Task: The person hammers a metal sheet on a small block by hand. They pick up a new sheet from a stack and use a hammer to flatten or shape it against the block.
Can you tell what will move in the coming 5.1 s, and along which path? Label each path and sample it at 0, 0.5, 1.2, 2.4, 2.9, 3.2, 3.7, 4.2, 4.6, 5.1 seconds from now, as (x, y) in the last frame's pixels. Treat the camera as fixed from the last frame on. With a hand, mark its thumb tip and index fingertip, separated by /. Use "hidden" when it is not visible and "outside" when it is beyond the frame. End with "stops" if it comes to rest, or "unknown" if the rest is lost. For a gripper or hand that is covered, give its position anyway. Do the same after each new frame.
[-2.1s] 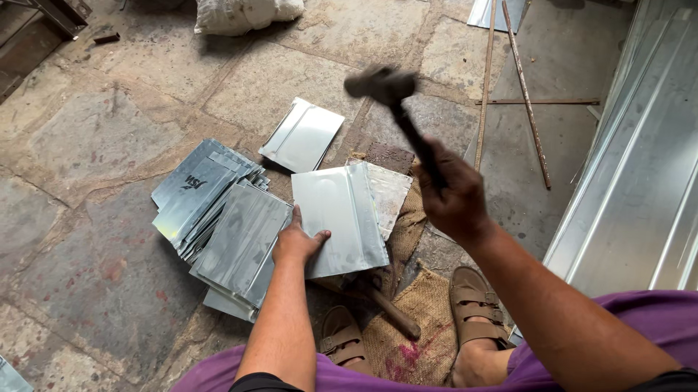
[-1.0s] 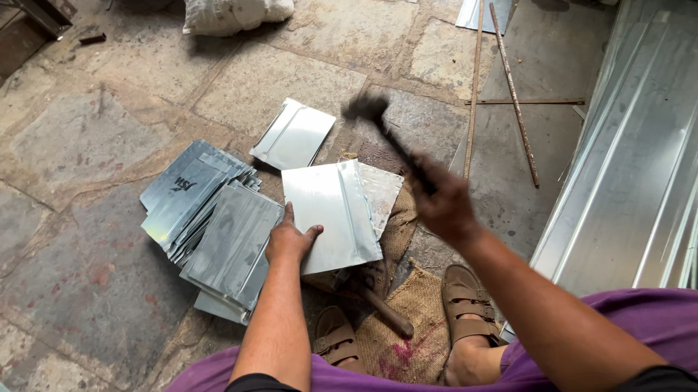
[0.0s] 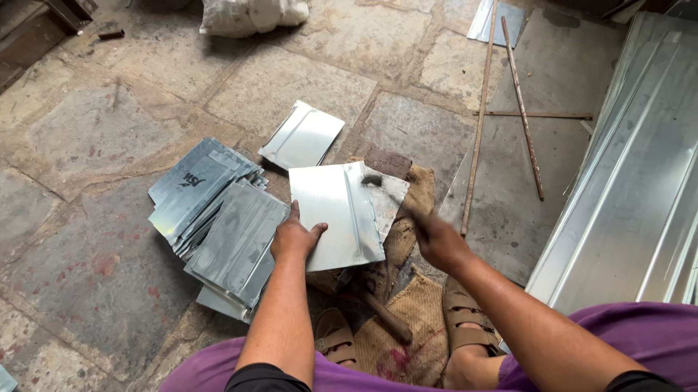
ball-peen hammer: (401, 203) (463, 147) (431, 183) (454, 156) (426, 129) (389, 215) (455, 165) (449, 111) (396, 209) (424, 195)
right hand: (416, 217)/(410, 198) (436, 184)/(441, 166) (421, 208)/(422, 189) (432, 194)/(439, 170) (431, 184)/(442, 153) (413, 232)/(410, 214) (429, 199)/(435, 176) (443, 172)/(450, 149) (416, 232)/(416, 218) (422, 221)/(424, 204)

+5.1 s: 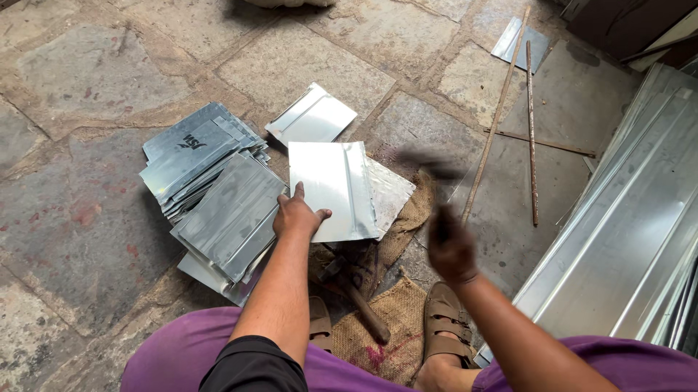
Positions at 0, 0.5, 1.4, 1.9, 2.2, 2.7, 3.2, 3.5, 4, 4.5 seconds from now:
ball-peen hammer: (438, 194) (505, 131) (398, 213) (415, 206) (423, 170) (394, 207) (400, 223) (400, 234) (426, 190) (594, 154)
ridged rectangular metal sheet: (332, 191) (331, 190) (327, 191) (327, 190) (327, 190) (326, 190) (326, 191) (326, 191) (333, 192) (350, 160)
left hand: (332, 214)/(295, 183) (331, 212)/(294, 182) (327, 209)/(290, 184) (329, 210)/(291, 185) (329, 209)/(290, 184) (328, 209)/(289, 184) (329, 208)/(290, 183) (328, 209)/(289, 183) (316, 201)/(291, 195) (329, 163)/(327, 165)
right hand: (432, 220)/(437, 203) (466, 188)/(476, 171) (414, 234)/(414, 219) (423, 228)/(422, 216) (433, 210)/(434, 192) (417, 237)/(413, 225) (423, 249)/(421, 228) (424, 256)/(419, 239) (432, 225)/(435, 212) (523, 166)/(533, 152)

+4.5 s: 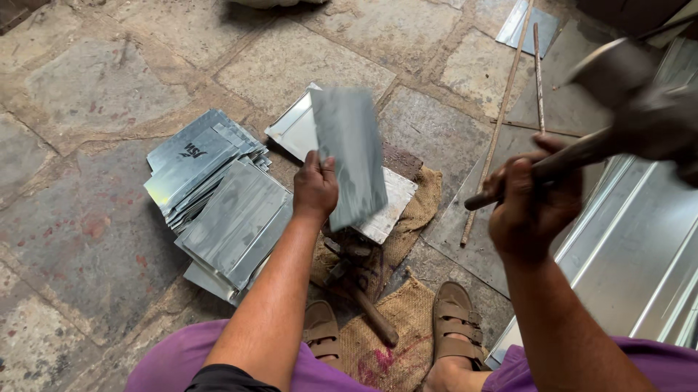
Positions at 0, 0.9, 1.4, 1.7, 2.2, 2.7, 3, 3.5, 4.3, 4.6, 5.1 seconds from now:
ball-peen hammer: (594, 147) (564, 117) (419, 202) (419, 158) (408, 186) (393, 223) (459, 137) (417, 164) (494, 160) (388, 201) (390, 214)
ridged rectangular metal sheet: (350, 158) (353, 186) (342, 181) (342, 184) (343, 185) (343, 190) (349, 193) (350, 193) (352, 197) stops
left hand: (329, 162)/(327, 164) (341, 212)/(316, 216) (337, 213)/(297, 203) (337, 215)/(298, 203) (336, 216)/(296, 199) (335, 219)/(295, 199) (336, 221)/(297, 201) (337, 223)/(297, 198) (338, 225)/(299, 191) stops
right hand: (521, 161)/(532, 146) (534, 159)/(543, 139) (420, 216)/(418, 208) (421, 190)/(424, 168) (413, 210)/(412, 197) (403, 230)/(403, 214) (446, 184)/(457, 159) (423, 195)/(427, 169) (449, 196)/(460, 174) (399, 223)/(399, 207) (407, 224)/(407, 205)

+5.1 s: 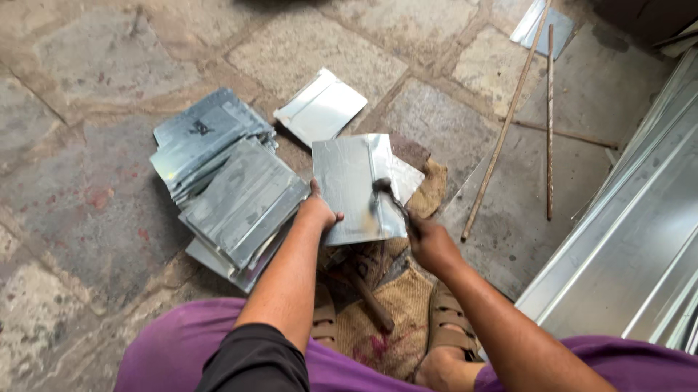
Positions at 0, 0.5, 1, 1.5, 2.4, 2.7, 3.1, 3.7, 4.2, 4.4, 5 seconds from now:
ball-peen hammer: (397, 206) (473, 184) (513, 127) (472, 106) (433, 180) (437, 127) (392, 187) (395, 172) (452, 150) (390, 180) (394, 180)
ridged rectangular metal sheet: (358, 188) (357, 192) (356, 194) (356, 197) (358, 200) (358, 198) (357, 201) (358, 202) (355, 207) stops
left hand: (342, 219)/(307, 177) (342, 221)/(308, 179) (341, 223)/(306, 179) (339, 228)/(307, 181) (342, 231)/(311, 181) (343, 231)/(312, 181) (342, 233)/(312, 184) (343, 236)/(313, 185) (341, 241)/(311, 189) stops
right hand: (414, 216)/(415, 197) (437, 193)/(439, 170) (466, 171)/(484, 145) (458, 161)/(461, 149) (423, 196)/(425, 186) (438, 172)/(443, 153) (404, 206)/(407, 188) (406, 193)/(408, 176) (427, 176)/(442, 149) (399, 198)/(401, 181) (407, 193)/(410, 174)

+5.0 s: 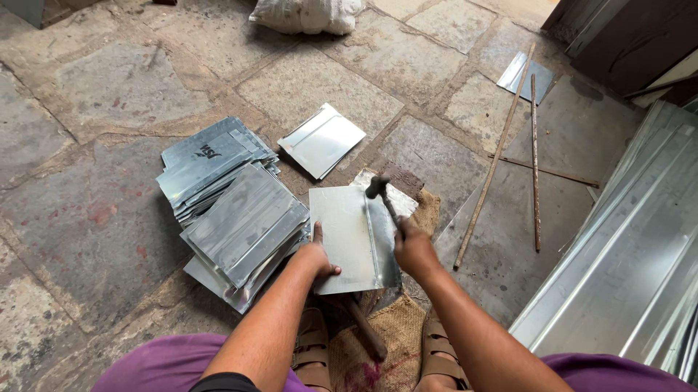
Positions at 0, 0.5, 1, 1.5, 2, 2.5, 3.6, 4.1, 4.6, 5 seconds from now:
ball-peen hammer: (388, 207) (392, 193) (383, 200) (418, 193) (537, 152) (506, 141) (398, 215) (388, 231) (415, 220) (435, 169)
ridged rectangular metal sheet: (353, 238) (352, 238) (351, 241) (345, 214) (350, 205) (339, 208) (349, 212) stops
left hand: (339, 271)/(311, 218) (338, 273)/(310, 219) (335, 274)/(302, 221) (322, 201)/(318, 214) (315, 207)/(325, 194) (331, 230)/(301, 226) (331, 232)/(306, 219) (334, 236)/(300, 202) stops
right hand: (401, 219)/(403, 202) (396, 212)/(398, 197) (397, 222)/(397, 206) (423, 217)/(428, 207) (523, 165)/(519, 151) (492, 169)/(504, 144) (405, 234)/(405, 220) (398, 243)/(398, 226) (410, 233)/(410, 221) (423, 201)/(429, 179)

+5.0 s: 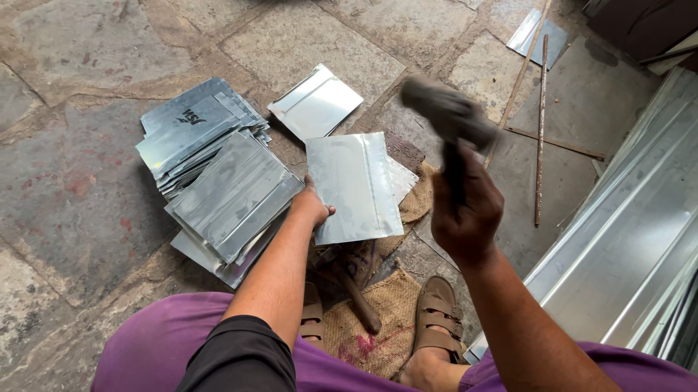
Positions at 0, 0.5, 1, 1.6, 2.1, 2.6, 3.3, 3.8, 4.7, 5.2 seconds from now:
ball-peen hammer: (452, 147) (438, 139) (403, 171) (403, 164) (392, 185) (403, 173) (386, 180) (411, 170) (401, 126) (405, 150)
ridged rectangular metal sheet: (352, 188) (353, 190) (354, 191) (355, 195) (352, 197) (353, 197) (352, 199) (355, 201) (354, 210) (355, 209)
left hand: (333, 211)/(302, 172) (334, 212)/(302, 174) (334, 213)/(303, 174) (334, 216)/(303, 177) (333, 218)/(301, 178) (333, 220)/(301, 179) (334, 220)/(301, 177) (333, 224)/(302, 181) (332, 233)/(301, 188) (333, 234)/(301, 189)
right hand: (435, 182)/(444, 158) (433, 170)/(435, 152) (409, 194)/(411, 188) (409, 189)/(412, 183) (397, 203)/(398, 192) (404, 192)/(410, 171) (399, 191)/(399, 171) (409, 185)/(417, 161) (407, 162)/(413, 136) (407, 180)/(407, 177)

